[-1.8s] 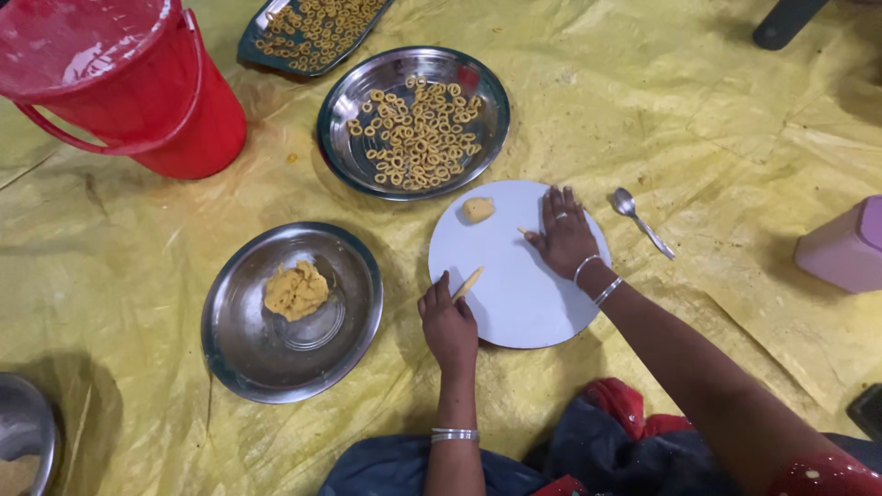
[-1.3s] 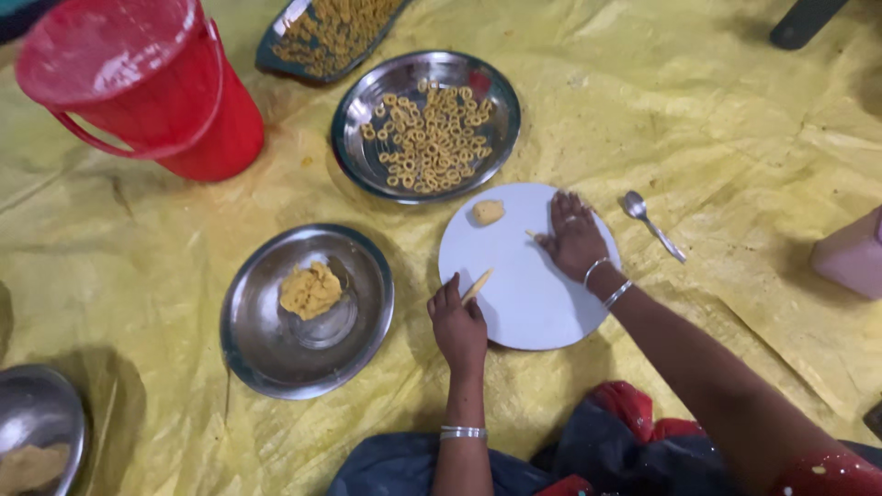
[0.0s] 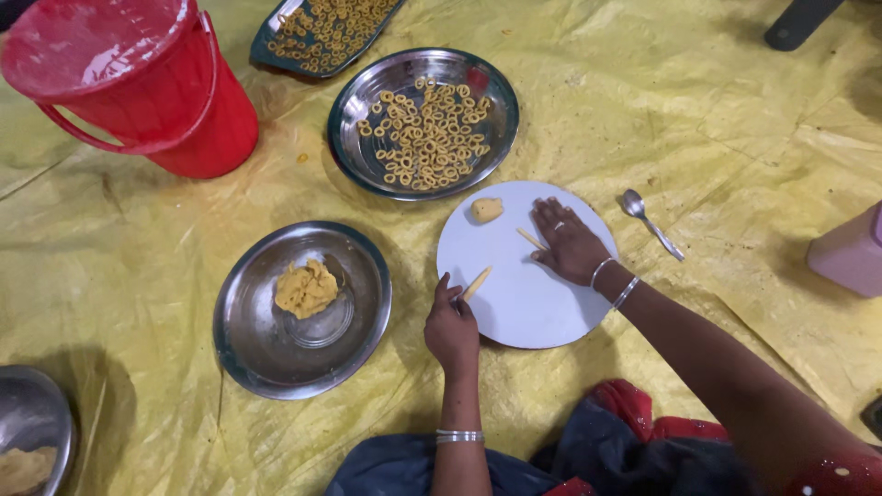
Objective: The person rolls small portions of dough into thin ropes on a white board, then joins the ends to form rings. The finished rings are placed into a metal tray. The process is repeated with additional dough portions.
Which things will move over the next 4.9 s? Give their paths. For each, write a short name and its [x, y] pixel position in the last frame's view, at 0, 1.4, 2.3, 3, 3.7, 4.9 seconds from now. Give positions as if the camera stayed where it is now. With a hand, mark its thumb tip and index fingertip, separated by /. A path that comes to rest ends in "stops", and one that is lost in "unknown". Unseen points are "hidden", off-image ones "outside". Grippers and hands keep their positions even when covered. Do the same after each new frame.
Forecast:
thin dough rope: [532, 241] hidden [547, 238] [516, 277] [496, 287] [524, 306]
left hand: [458, 301]/[446, 276] [452, 299]/[443, 272] [457, 300]/[444, 272] [512, 289]/[524, 291] [492, 288]/[500, 284] [521, 309]/[529, 317]
right hand: [523, 273]/[528, 219] [525, 288]/[519, 235] [567, 205]/[560, 190] [528, 275]/[528, 263] [518, 292]/[518, 279] [531, 316]/[516, 303]

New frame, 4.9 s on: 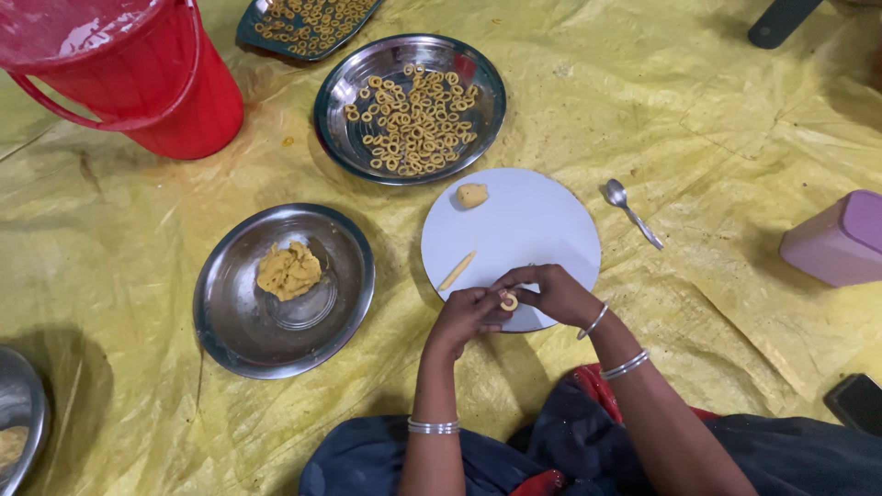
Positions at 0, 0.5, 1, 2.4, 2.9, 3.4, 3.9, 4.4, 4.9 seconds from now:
thin dough rope: [504, 292] [526, 271] [530, 273] [501, 275] [497, 280] [496, 282] [500, 288] [512, 265] [512, 267]
left hand: [500, 293]/[508, 302] [505, 298]/[508, 300] [445, 220]/[454, 214] [485, 287]/[490, 276] [482, 272]/[485, 270] [485, 268]/[489, 268] [491, 278]/[494, 279] [483, 276]/[481, 265] [477, 279]/[478, 268]
right hand: [509, 300]/[495, 287] [530, 275]/[525, 266] [532, 283]/[529, 268] [517, 263]/[514, 257] [511, 269]/[508, 262] [505, 278]/[504, 267] [505, 279]/[507, 267] [513, 266]/[517, 254] [513, 268]/[514, 261]

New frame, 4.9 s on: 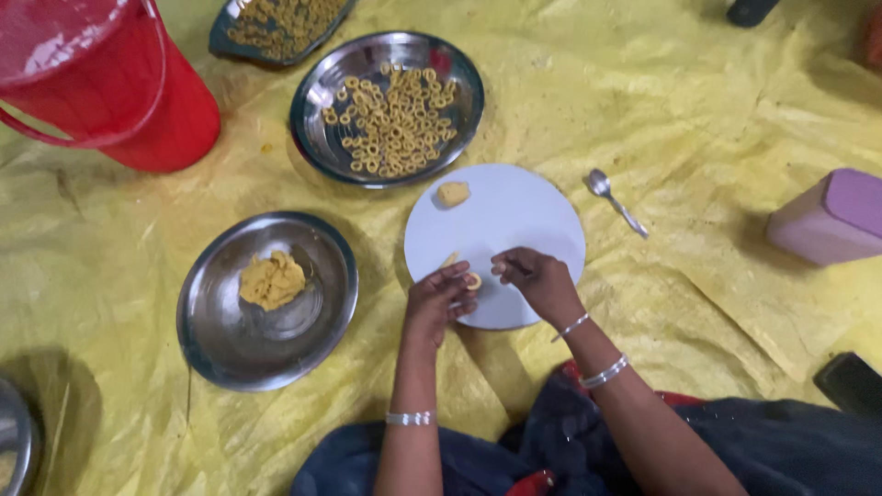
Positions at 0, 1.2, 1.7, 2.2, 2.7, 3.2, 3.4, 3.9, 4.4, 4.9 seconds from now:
thicker tapered dough rope: [448, 262] [467, 269] [478, 260] [484, 256] stops
left hand: [464, 280]/[465, 269] [466, 282]/[468, 271] [469, 284]/[465, 260] [446, 428]/[437, 397] outside [385, 474]/[373, 449] [400, 420]/[392, 395] [425, 324]/[386, 285] [405, 330]/[384, 300] [294, 352]/[344, 292]
right hand: [497, 268]/[499, 261] [527, 251]/[524, 244] [542, 245]/[538, 238] [569, 287]/[581, 289] [531, 413]/[555, 412] [534, 417]/[562, 431] [525, 415]/[554, 423] [540, 417]/[545, 413] [536, 398]/[557, 405] [650, 287]/[609, 279]

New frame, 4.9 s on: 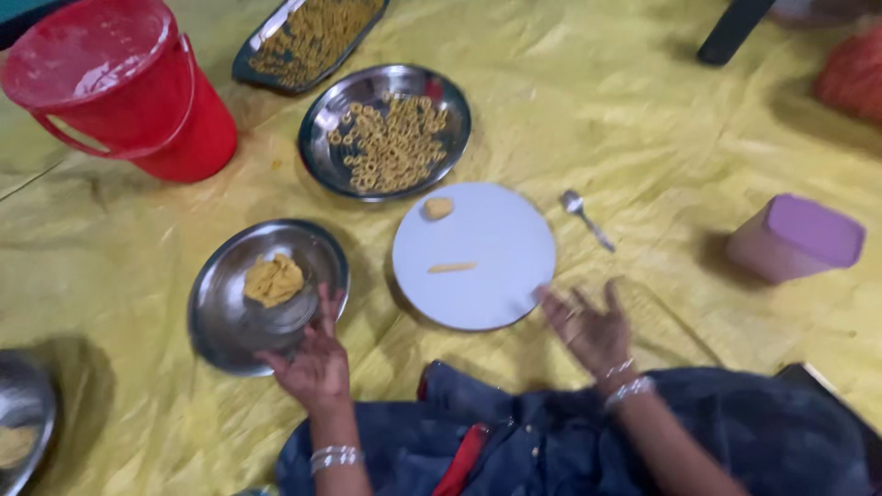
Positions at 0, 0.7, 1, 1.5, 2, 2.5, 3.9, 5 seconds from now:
thicker tapered dough rope: [452, 267] [421, 267] [443, 275] [479, 290] [472, 261] [476, 246] [463, 287] [441, 254]
left hand: [259, 346]/[311, 295] [388, 281]/[366, 273] [400, 286]/[378, 293] [386, 295]/[365, 267] stops
right hand: [585, 298]/[554, 292] [429, 272]/[421, 258] [441, 263]/[459, 224] [440, 332]/[441, 276] [422, 287]/[433, 237] [416, 240]/[440, 196] [422, 329]/[416, 274] [430, 280]/[446, 234]

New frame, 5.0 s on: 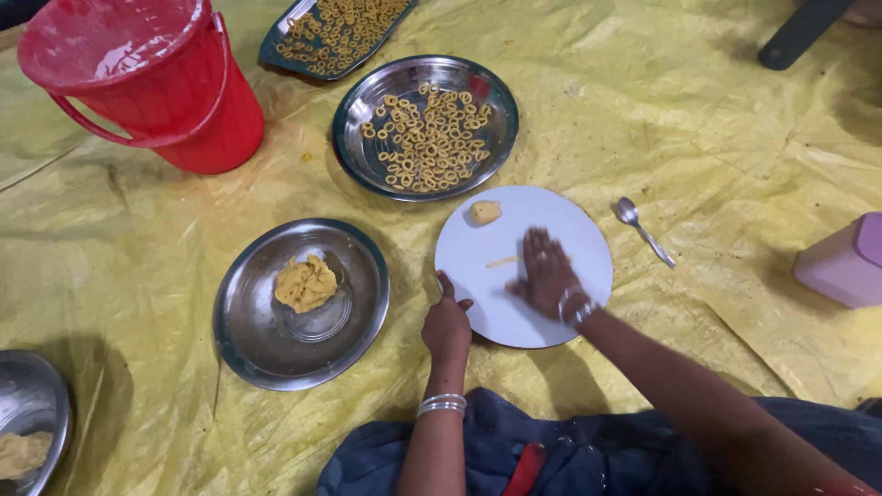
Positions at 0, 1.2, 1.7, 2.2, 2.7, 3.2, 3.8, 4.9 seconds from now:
thicker tapered dough rope: [521, 258] [527, 243] [529, 275] [530, 289] [527, 239] [531, 265] [528, 281] [528, 262]
left hand: [461, 302]/[440, 269] [465, 301]/[442, 269] [464, 299]/[443, 267] [465, 298]/[440, 269] [465, 300]/[442, 269] [462, 302]/[440, 268] [458, 302]/[436, 267] [459, 304]/[452, 289]
right hand: [510, 286]/[528, 237] [522, 263]/[540, 213] [539, 308]/[554, 258] [533, 343]/[552, 288] [525, 247]/[544, 203] [519, 292]/[538, 242] [506, 339]/[520, 281] [477, 302]/[488, 254]

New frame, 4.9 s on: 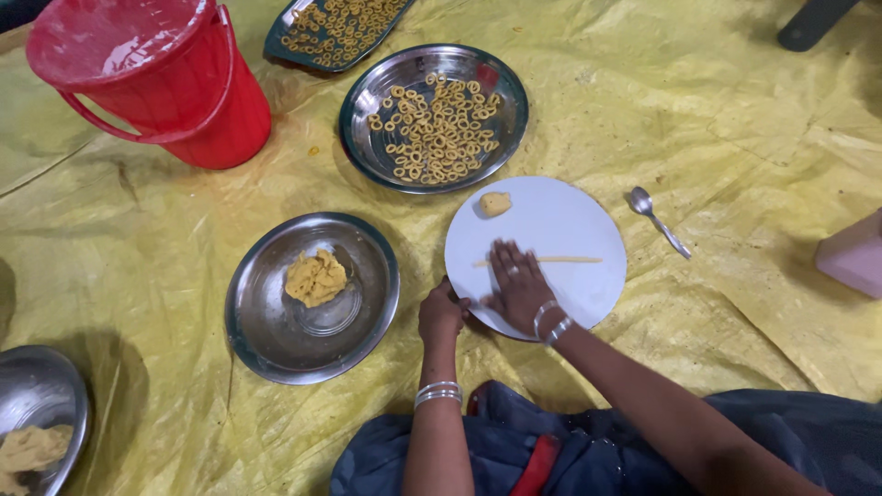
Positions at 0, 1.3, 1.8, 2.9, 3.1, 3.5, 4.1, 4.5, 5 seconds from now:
thicker tapered dough rope: [537, 259] [538, 271] [539, 258] [534, 255] [534, 258] [536, 268] [534, 264] [533, 268] [533, 239]
left hand: [468, 302]/[461, 287] [453, 275]/[436, 257] [446, 259]/[441, 249] [474, 312]/[451, 264] [484, 295]/[454, 248] [479, 301]/[448, 265] [471, 304]/[440, 279] stops
right hand: [486, 300]/[496, 251] [478, 318]/[477, 266] [482, 298]/[493, 250] [498, 280]/[515, 236] [509, 279]/[523, 236] [535, 309]/[550, 260] [527, 310]/[547, 262] [531, 310]/[553, 261] [540, 258]/[564, 215]

